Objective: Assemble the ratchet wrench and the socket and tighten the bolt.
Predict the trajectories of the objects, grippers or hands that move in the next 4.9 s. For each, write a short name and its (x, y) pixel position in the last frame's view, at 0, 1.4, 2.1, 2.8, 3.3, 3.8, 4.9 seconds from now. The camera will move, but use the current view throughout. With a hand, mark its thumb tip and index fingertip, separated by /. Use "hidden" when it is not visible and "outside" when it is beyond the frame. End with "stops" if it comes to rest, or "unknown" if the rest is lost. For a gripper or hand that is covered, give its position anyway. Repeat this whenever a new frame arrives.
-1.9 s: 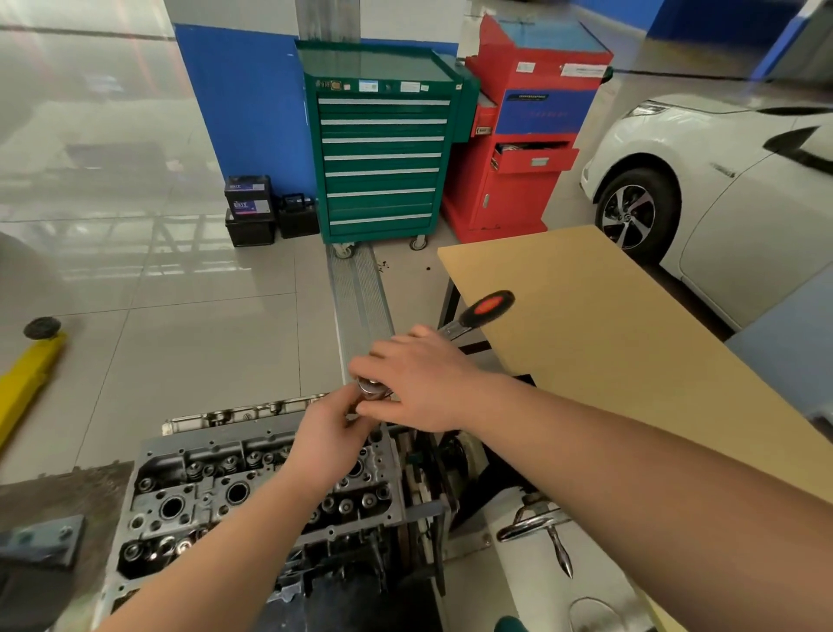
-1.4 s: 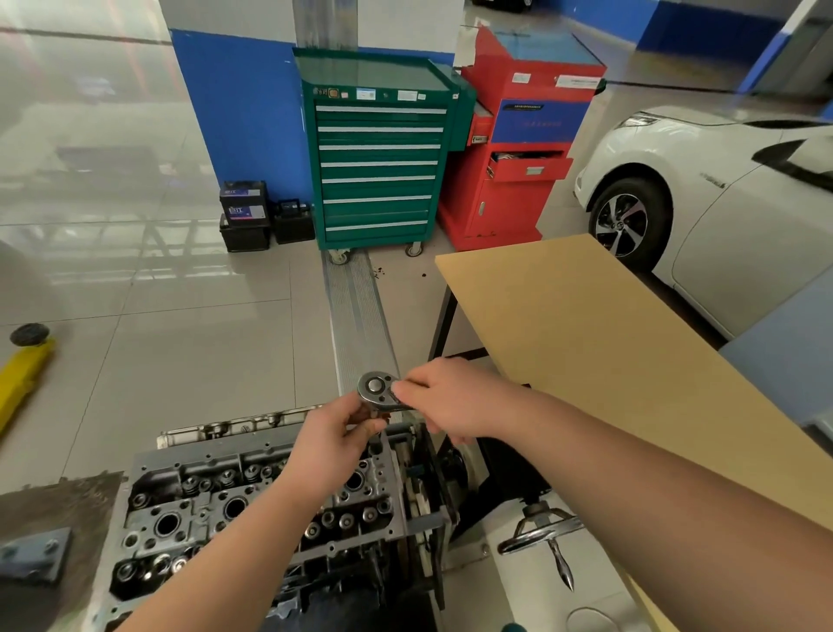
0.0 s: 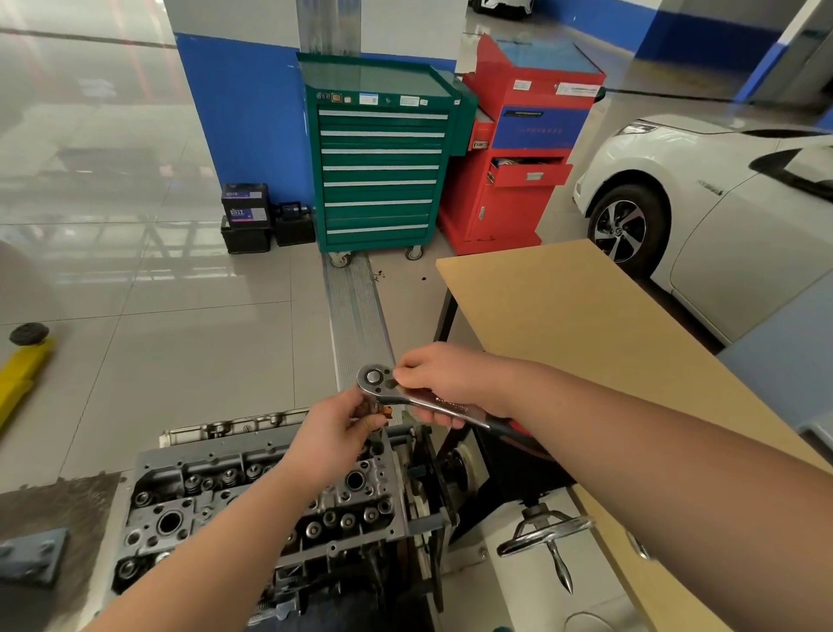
ratchet wrench with red and black handle: (456, 412) (464, 482) (382, 400) (437, 480) (532, 409) (486, 414) hidden
left hand: (380, 418)/(384, 410) (392, 414)/(401, 417) (391, 421)/(411, 409) (387, 425)/(403, 432) (396, 393)/(396, 407) (395, 391)/(403, 403) (388, 422)/(395, 420)
right hand: (394, 371)/(394, 388) (382, 409)/(399, 383) (388, 420)/(361, 364) (378, 370)/(364, 382) (470, 329)/(457, 317) (513, 422)/(474, 388) (389, 389)/(377, 390)

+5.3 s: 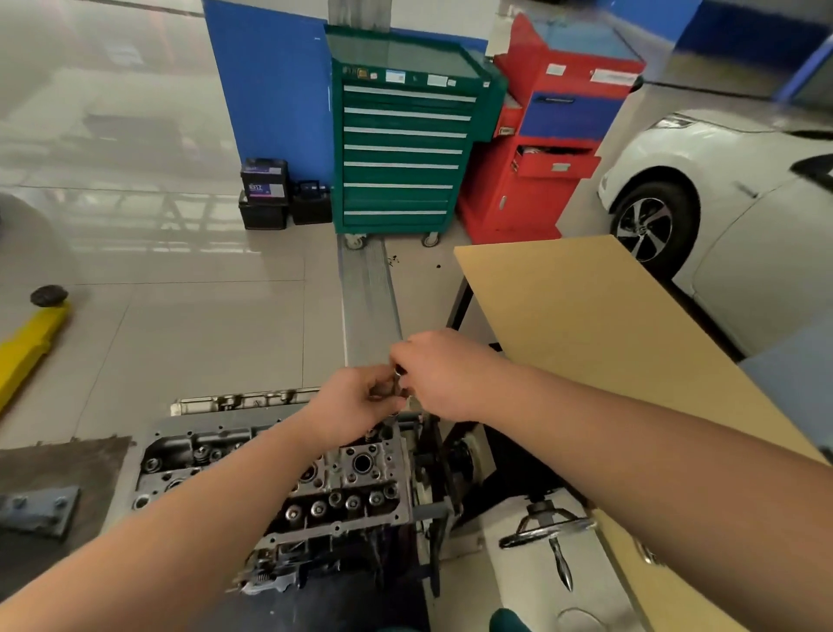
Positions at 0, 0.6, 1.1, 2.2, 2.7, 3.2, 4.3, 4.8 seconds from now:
steel socket with extension bar: (396, 381) (391, 386) (385, 387) (381, 391) (382, 399) hidden (391, 399) (389, 402)
left hand: (405, 405)/(399, 399) (410, 402)/(407, 387) (400, 403)/(401, 398) (410, 415)/(406, 403) (410, 415)/(408, 407) (394, 408)/(398, 412) (392, 415)/(388, 416) (393, 415)/(394, 420)
right hand: (397, 386)/(406, 377) (382, 369)/(420, 372) (378, 383)/(401, 368) (387, 383)/(408, 382) (386, 380)/(425, 386) (375, 387)/(418, 383) (400, 400)/(396, 387) (395, 404)/(391, 389)

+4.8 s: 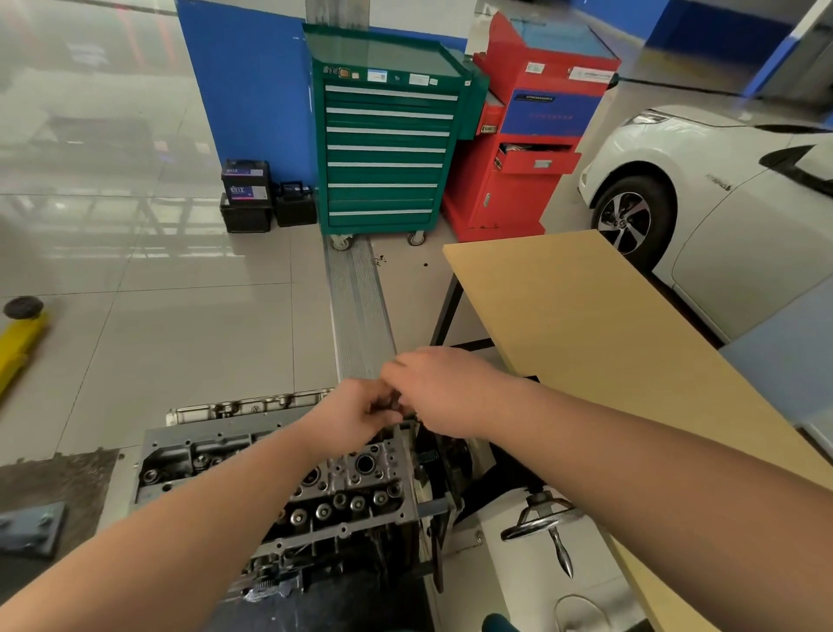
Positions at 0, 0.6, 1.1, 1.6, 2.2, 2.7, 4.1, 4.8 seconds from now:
left hand: (395, 414)/(397, 419) (410, 422)/(410, 413) (405, 415)/(409, 405) (407, 413)/(410, 408) (403, 412)/(406, 417) (399, 412)/(403, 418) (396, 411)/(403, 422) (392, 413)/(396, 424)
right hand: (399, 403)/(394, 388) (401, 390)/(409, 378) (393, 385)/(414, 376) (386, 380)/(411, 378) (377, 395)/(406, 374) (388, 395)/(394, 380) (384, 375)/(411, 366) (394, 406)/(387, 386)

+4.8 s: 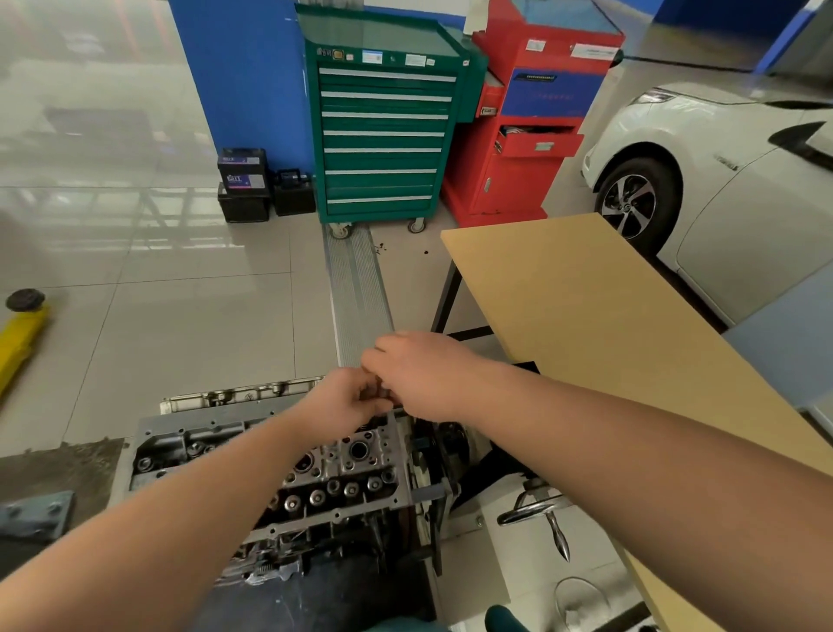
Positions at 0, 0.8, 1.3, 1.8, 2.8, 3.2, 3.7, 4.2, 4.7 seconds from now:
steel socket with extension bar: (383, 390) hidden hidden hidden hidden (372, 332) (324, 360) (328, 357) (328, 372)
left hand: (383, 400)/(386, 410) (391, 402)/(392, 408) (385, 400)/(389, 398) (396, 406)/(398, 393) (374, 400)/(381, 409) (377, 369)/(376, 373) (333, 403)/(332, 386) (340, 397)/(340, 381) (333, 398)/(343, 391)
right hand: (384, 392)/(377, 372) (375, 359)/(396, 354) (379, 363)/(388, 351) (389, 366)/(403, 361) (374, 375)/(392, 367) (353, 332)/(374, 328) (305, 362)/(316, 352) (307, 352)/(316, 343) (323, 367)/(308, 348)

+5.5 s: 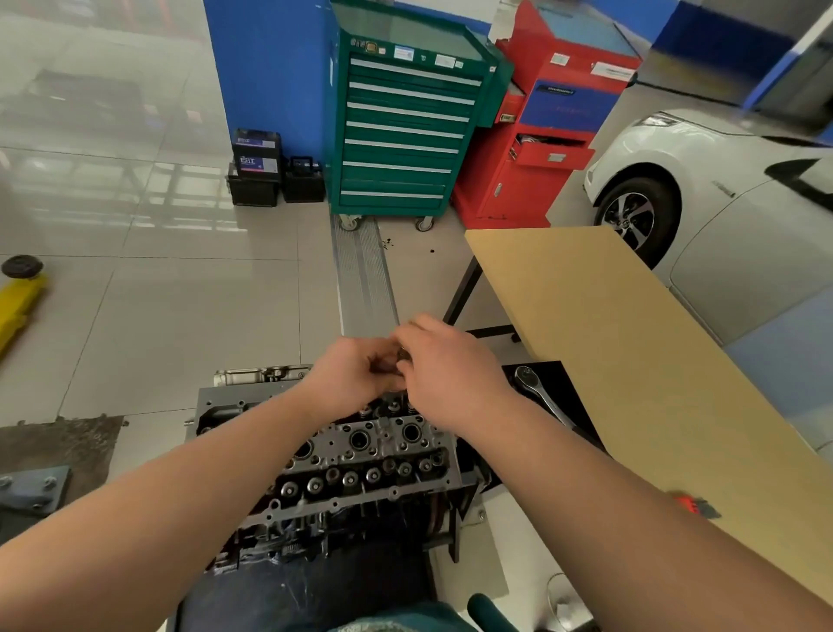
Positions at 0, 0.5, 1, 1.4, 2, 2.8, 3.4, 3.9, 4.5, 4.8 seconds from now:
left hand: (395, 383)/(408, 370) (409, 389)/(415, 357) (416, 391)/(411, 369) (413, 384)/(414, 374) (412, 385)/(414, 377) (408, 390)/(408, 378) (410, 394)/(419, 376) (402, 384)/(403, 371) (395, 383)/(399, 362) (391, 384)/(395, 368)
right hand: (393, 360)/(393, 341) (398, 349)/(411, 345) (393, 344)/(429, 352) (388, 343)/(428, 350) (394, 357)/(415, 349) (381, 358)/(422, 350) (393, 360)/(424, 359) (384, 366)/(404, 352) (403, 371)/(390, 339) (388, 372)/(386, 334)

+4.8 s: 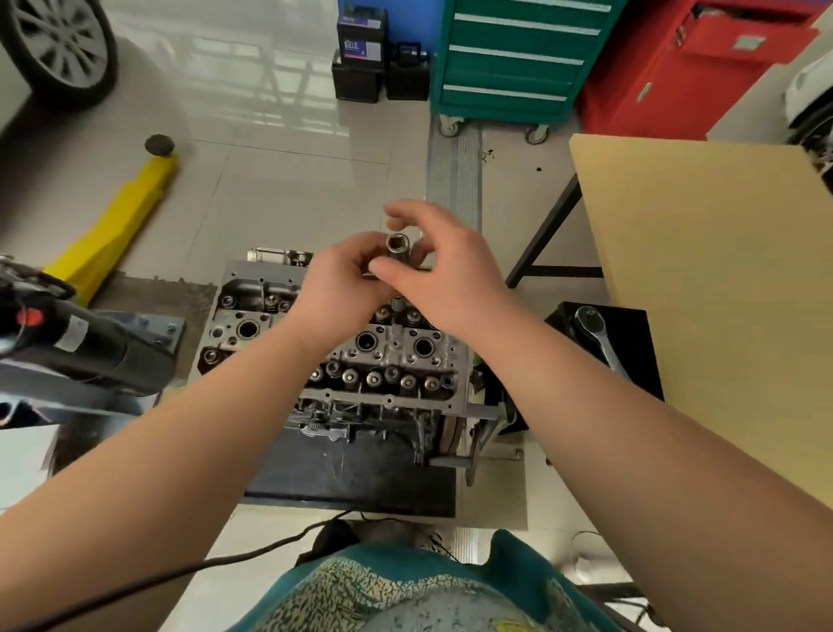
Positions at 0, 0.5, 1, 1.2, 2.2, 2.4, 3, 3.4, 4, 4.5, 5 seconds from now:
steel socket with extension bar: (398, 250) (407, 256) (417, 260) (410, 263) (400, 253) (404, 255) (416, 258) (411, 261) (411, 268) (413, 266) (377, 272)
left hand: (392, 284)/(399, 267) (408, 288)/(414, 251) (411, 288)/(413, 270) (403, 289)/(416, 274) (389, 285)/(378, 287) (407, 293)/(403, 281) (411, 292)/(408, 285) (409, 304)/(404, 290) (416, 297)/(400, 283) (409, 296)/(416, 282) (396, 289)/(408, 288)
right hand: (376, 264)/(383, 219) (407, 258)/(393, 236) (381, 253)/(409, 241) (408, 261)/(389, 240) (371, 264)/(385, 235) (382, 249)/(421, 244) (402, 260)/(411, 249) (384, 262)/(428, 260) (402, 274)/(402, 255) (391, 258)/(403, 247) (384, 254)/(398, 252)

